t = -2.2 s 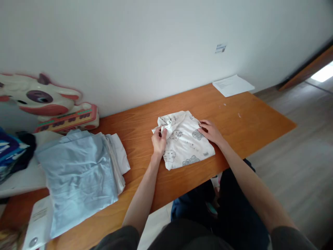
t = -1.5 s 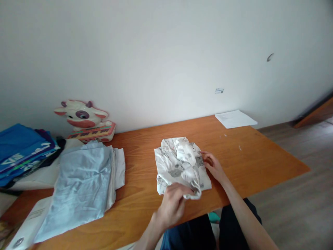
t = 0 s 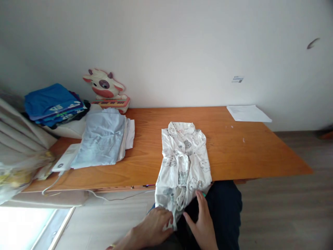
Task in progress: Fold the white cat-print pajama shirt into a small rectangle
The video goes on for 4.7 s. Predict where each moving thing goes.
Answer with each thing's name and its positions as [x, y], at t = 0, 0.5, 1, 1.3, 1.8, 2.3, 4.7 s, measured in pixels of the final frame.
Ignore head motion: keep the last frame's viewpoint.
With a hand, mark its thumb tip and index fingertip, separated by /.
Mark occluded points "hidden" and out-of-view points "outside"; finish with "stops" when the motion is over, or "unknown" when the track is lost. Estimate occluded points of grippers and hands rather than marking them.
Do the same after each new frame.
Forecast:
white cat-print pajama shirt: [184, 167] [184, 167] [195, 182] [196, 183] [194, 183] [191, 179] [186, 177]
left hand: [169, 233]/[172, 226] [173, 213]/[175, 210] [144, 215]/[142, 219] [176, 186]/[180, 183] [174, 153]/[176, 150] [137, 169]/[136, 164] unknown
right hand: [187, 214]/[197, 193] [202, 200]/[201, 192] [246, 216]/[246, 210] [221, 196]/[225, 186] [220, 188]/[216, 181] [270, 159]/[286, 151] [191, 155]/[194, 145]

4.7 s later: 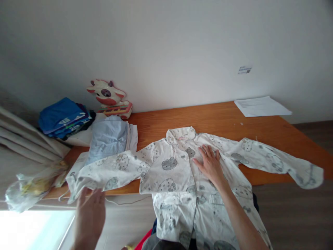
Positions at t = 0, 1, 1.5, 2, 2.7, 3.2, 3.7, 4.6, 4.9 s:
white cat-print pajama shirt: [191, 184] [192, 171] [193, 171] [196, 178] [198, 180] hidden hidden [194, 176] [193, 176]
right hand: [196, 159]/[199, 148] [196, 142]/[201, 131] [217, 140]/[216, 134] [256, 245]/[260, 237] [310, 175]/[310, 180] unknown

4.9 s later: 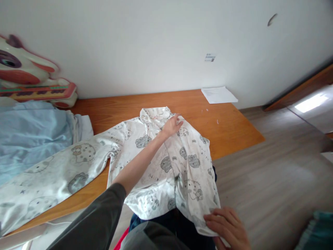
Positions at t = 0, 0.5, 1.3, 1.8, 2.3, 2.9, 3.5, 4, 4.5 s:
left hand: [182, 122]/[181, 115] [179, 123]/[180, 116] [179, 123]/[180, 118] [175, 122]/[177, 118] [174, 119]/[177, 116] [174, 119]/[177, 113] [178, 124]/[184, 122] stops
right hand: [216, 231]/[208, 225] [209, 225]/[199, 220] [217, 195]/[214, 192] [211, 167]/[214, 170] [203, 140]/[205, 145] [206, 136]/[209, 136] [215, 173]/[217, 176] [225, 201]/[222, 207] [220, 203]/[218, 197]

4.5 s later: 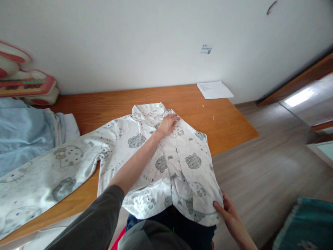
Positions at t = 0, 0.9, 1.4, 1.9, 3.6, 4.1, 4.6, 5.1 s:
white cat-print pajama shirt: [164, 165] [165, 165] [164, 166] [164, 165] [172, 161] [171, 165] [170, 171] [173, 163]
left hand: [175, 122]/[180, 120] [175, 122]/[180, 120] [175, 123]/[180, 120] [178, 123]/[180, 120] [78, 190]/[84, 188] unknown
right hand: [216, 201]/[213, 194] [216, 215]/[209, 207] [211, 205]/[207, 200] [210, 193]/[212, 193] unknown

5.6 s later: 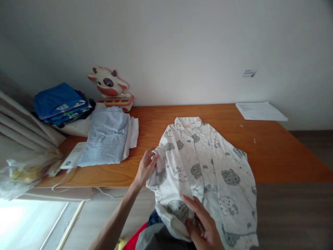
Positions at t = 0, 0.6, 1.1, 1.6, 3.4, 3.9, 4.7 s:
left hand: [158, 156]/[156, 150] [150, 152]/[150, 149] [148, 152]/[147, 151] [145, 152]/[145, 152] [159, 194]/[158, 190] [150, 197]/[150, 203] [150, 194]/[150, 195]
right hand: [188, 221]/[185, 200] [169, 237]/[164, 222] [175, 169]/[170, 167] [169, 127]/[169, 129] [168, 217]/[166, 221] [169, 213]/[172, 221] [168, 214]/[168, 218]

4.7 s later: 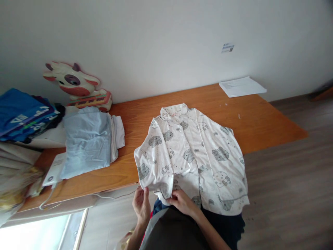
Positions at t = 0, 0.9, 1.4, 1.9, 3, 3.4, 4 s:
left hand: [147, 187]/[147, 187] [161, 187]/[160, 186] [162, 190]/[157, 198] [156, 192]/[153, 190] [158, 193]/[156, 189] [159, 199]/[160, 201] [165, 205]/[158, 193]
right hand: [168, 200]/[168, 203] [194, 198]/[190, 196] [241, 184]/[238, 182] [249, 193]/[254, 181] [146, 167]/[142, 158] [138, 148]/[135, 149] [143, 150]/[137, 147]

